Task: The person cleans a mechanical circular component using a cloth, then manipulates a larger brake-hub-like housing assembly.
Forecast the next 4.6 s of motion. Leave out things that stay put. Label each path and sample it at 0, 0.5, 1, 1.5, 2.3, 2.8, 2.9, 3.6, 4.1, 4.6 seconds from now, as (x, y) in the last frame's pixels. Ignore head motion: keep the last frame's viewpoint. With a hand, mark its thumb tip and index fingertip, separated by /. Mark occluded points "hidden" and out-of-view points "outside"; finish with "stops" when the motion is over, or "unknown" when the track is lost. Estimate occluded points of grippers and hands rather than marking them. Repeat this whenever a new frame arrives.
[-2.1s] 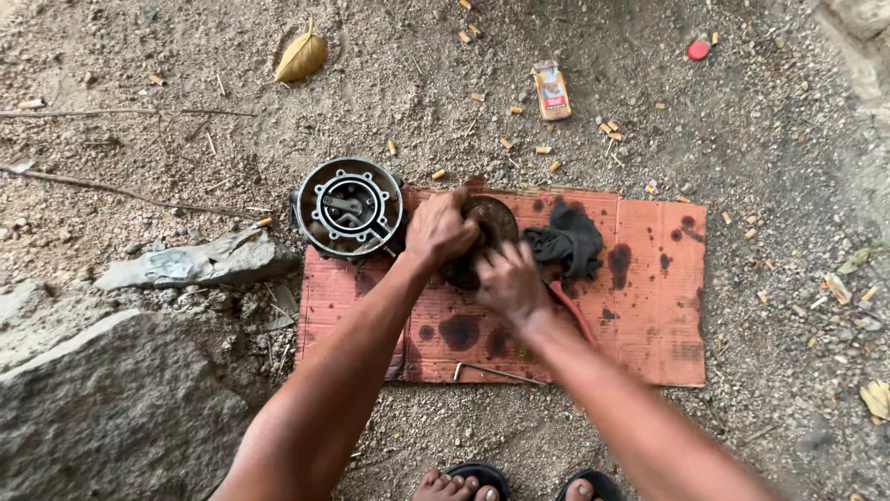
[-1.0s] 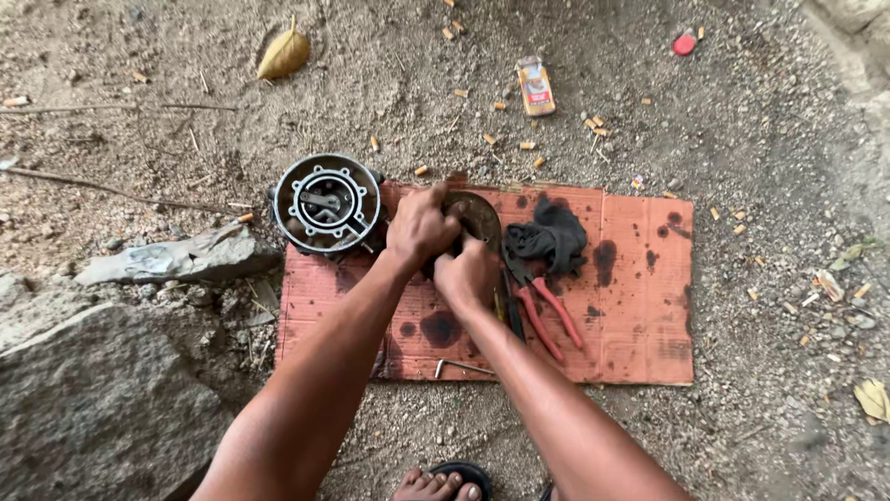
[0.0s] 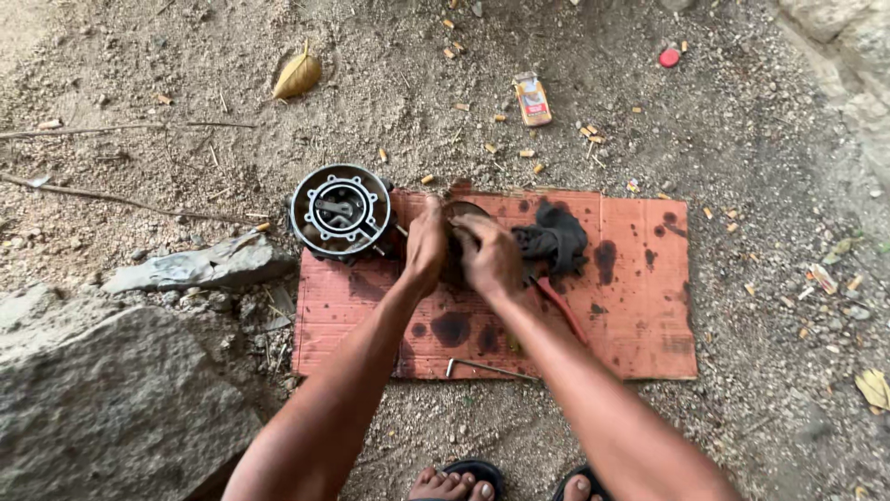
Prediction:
rusty round metal disc: (460, 244) (450, 238) (474, 242) (464, 248) (467, 254) (470, 256) (469, 251) (479, 261) (449, 264) (444, 271)
small reddish sandpaper piece: hidden (440, 228) (465, 207) (466, 218) hidden hidden hidden hidden hidden hidden
left hand: (427, 198)/(447, 225) (414, 201)/(452, 199) (423, 188)/(451, 191) (413, 211)/(461, 206) (434, 209)/(457, 214) (442, 204)/(469, 214) (446, 196)/(473, 206) (447, 198)/(475, 200) (442, 214)/(473, 221) (410, 208)/(437, 241)
right hand: (457, 231)/(456, 220) (454, 231)/(446, 227) (471, 203)/(477, 194) (477, 207)/(483, 199) (474, 231)/(451, 226) (472, 233)/(456, 229) (463, 235)/(461, 228) (464, 249)/(458, 245) (460, 258)/(439, 258) (450, 249)/(430, 248)

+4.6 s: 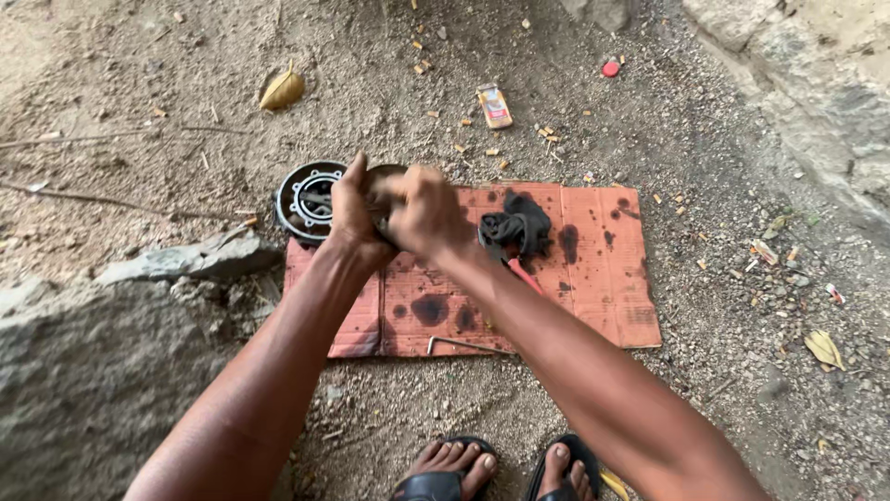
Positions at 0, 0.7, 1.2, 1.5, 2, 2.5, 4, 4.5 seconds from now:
rusty round metal disc: (388, 206) (397, 168) (397, 175) (398, 182) (404, 184) (400, 202) (406, 227) (410, 220)
small reddish sandpaper piece: hidden hidden (387, 182) (385, 191) (382, 206) hidden hidden (388, 190)
left hand: (356, 151)/(378, 175) (368, 134)/(398, 147) (380, 131)/(404, 145) (382, 137)/(405, 152) (379, 140)/(411, 149) (392, 153)/(401, 170) (402, 177)/(408, 188) (408, 159)/(411, 174)
right hand: (394, 190)/(378, 192) (414, 183)/(395, 174) (414, 184)/(395, 179) (410, 182)/(395, 175) (408, 195)/(390, 196) (409, 198)/(393, 194) (400, 221)/(391, 213) (404, 201)/(396, 197)

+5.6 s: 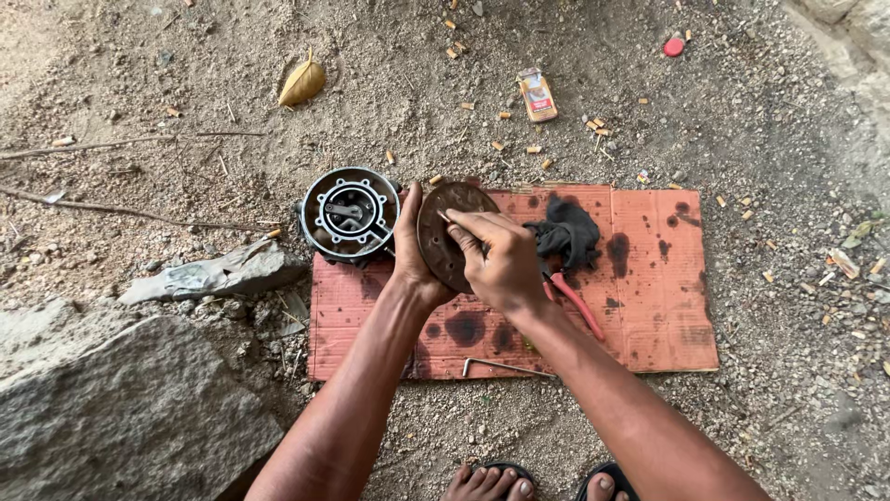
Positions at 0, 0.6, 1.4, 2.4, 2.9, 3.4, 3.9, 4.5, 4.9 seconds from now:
rusty round metal disc: (455, 238) (457, 250) (456, 257) (452, 250) (450, 250) (446, 230) (465, 252) (461, 243) (448, 224)
small reddish sandpaper piece: (446, 218) (441, 231) hidden hidden hidden hidden (438, 249) (443, 264) (443, 247)
left hand: (410, 186)/(470, 194) (423, 194)/(442, 212) (429, 201)/(453, 220) (429, 198)/(462, 209) (432, 193)/(456, 198) (403, 194)/(467, 200) (428, 199)/(477, 224) (437, 202)/(474, 230) (400, 181)/(463, 197)
right hand: (456, 228)/(453, 212) (453, 231)/(445, 236) (467, 224)/(450, 228) (470, 217)/(454, 210) (473, 213)/(462, 217) (449, 214)/(442, 209) (453, 267)/(443, 268) (463, 269)/(442, 274) (473, 253)/(446, 252)

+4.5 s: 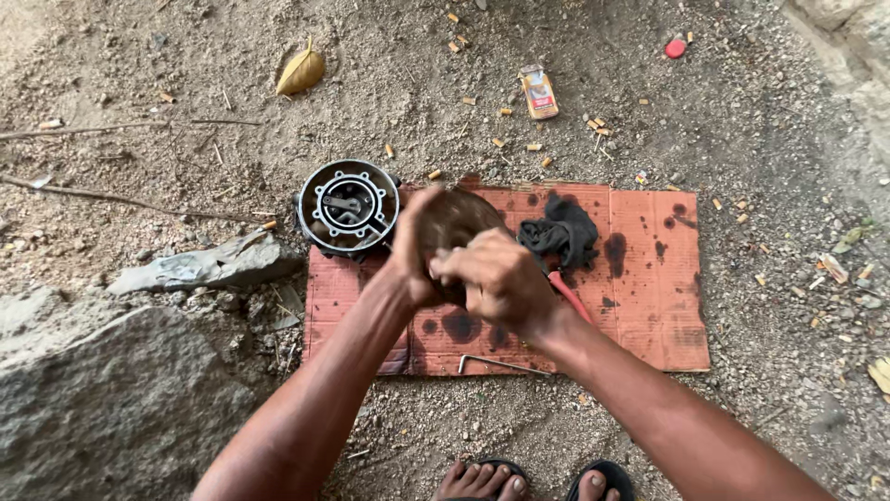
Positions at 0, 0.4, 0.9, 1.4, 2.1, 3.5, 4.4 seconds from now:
rusty round metal disc: (458, 238) (445, 219) (447, 219) (466, 221) (449, 228) (434, 219) (437, 252)
small reddish sandpaper piece: (439, 259) (439, 241) hidden hidden (457, 256) (444, 238) (496, 207)
left hand: (433, 195)/(470, 225) (396, 174)/(459, 191) (427, 187)/(460, 199) (473, 217)/(465, 211) (425, 189)/(456, 209) (394, 186)/(443, 199) (369, 206)/(456, 204)
right hand: (460, 264)/(438, 268) (470, 247)/(442, 246) (453, 220)/(449, 212) (489, 233)/(472, 236) (474, 251)/(456, 252) (450, 234)/(447, 237) (526, 211)/(510, 205)

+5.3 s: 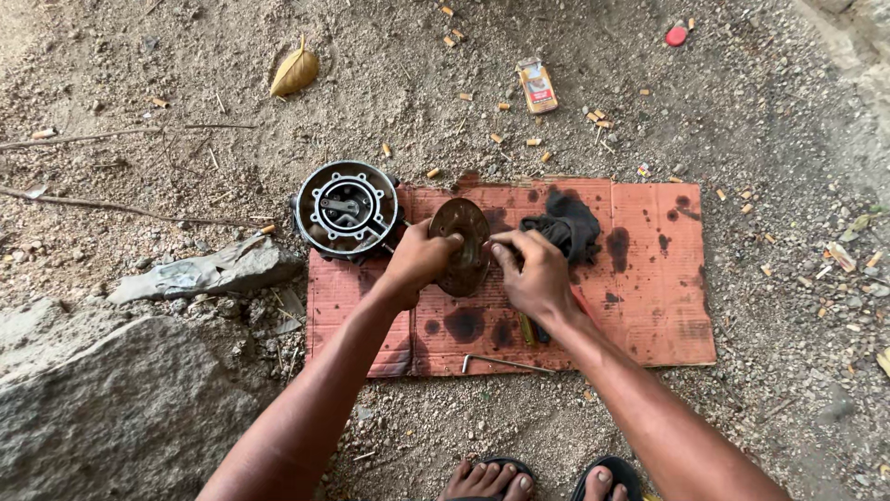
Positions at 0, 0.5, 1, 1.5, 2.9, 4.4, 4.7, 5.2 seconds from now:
left hand: (459, 237)/(461, 230) (448, 226)/(429, 226) (445, 225)/(434, 227) (440, 222)/(432, 226) (442, 222)/(432, 230) (443, 224)/(431, 227) stops
right hand: (497, 248)/(496, 239) (478, 248)/(485, 237) (472, 231)/(481, 241) (472, 236)/(478, 243) (469, 233)/(482, 250) (476, 248)/(480, 264) (469, 242)/(481, 256) (472, 245)/(484, 264)

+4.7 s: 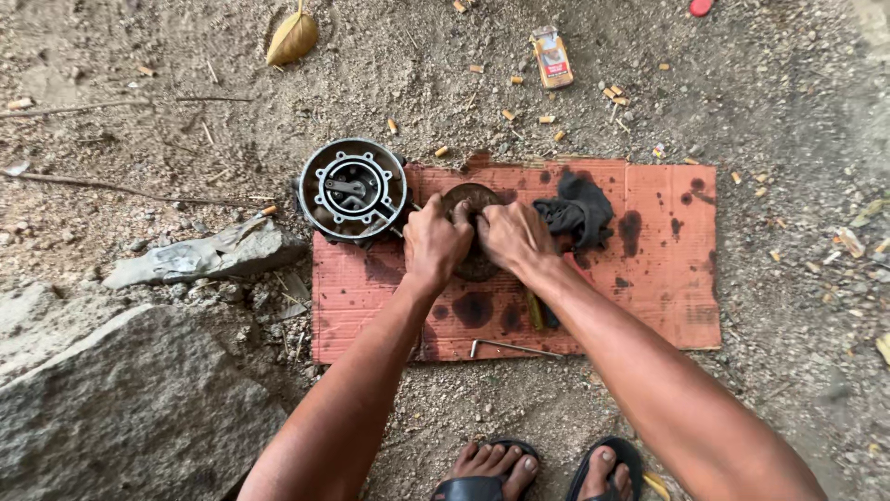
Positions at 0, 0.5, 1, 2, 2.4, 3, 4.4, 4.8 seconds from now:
left hand: (462, 206)/(446, 207) (464, 209)/(445, 209) (463, 206)/(445, 210) (464, 208)/(443, 212) (442, 266)/(401, 240) (462, 290)/(489, 215) (465, 274)/(472, 218) (466, 274)/(471, 224)
right hand: (481, 219)/(492, 233) (483, 222)/(495, 241) (491, 227)/(498, 242) (500, 245)/(504, 254) (506, 246)/(514, 245) (489, 270)/(501, 256) (499, 251)/(509, 249) (496, 257)/(500, 250)

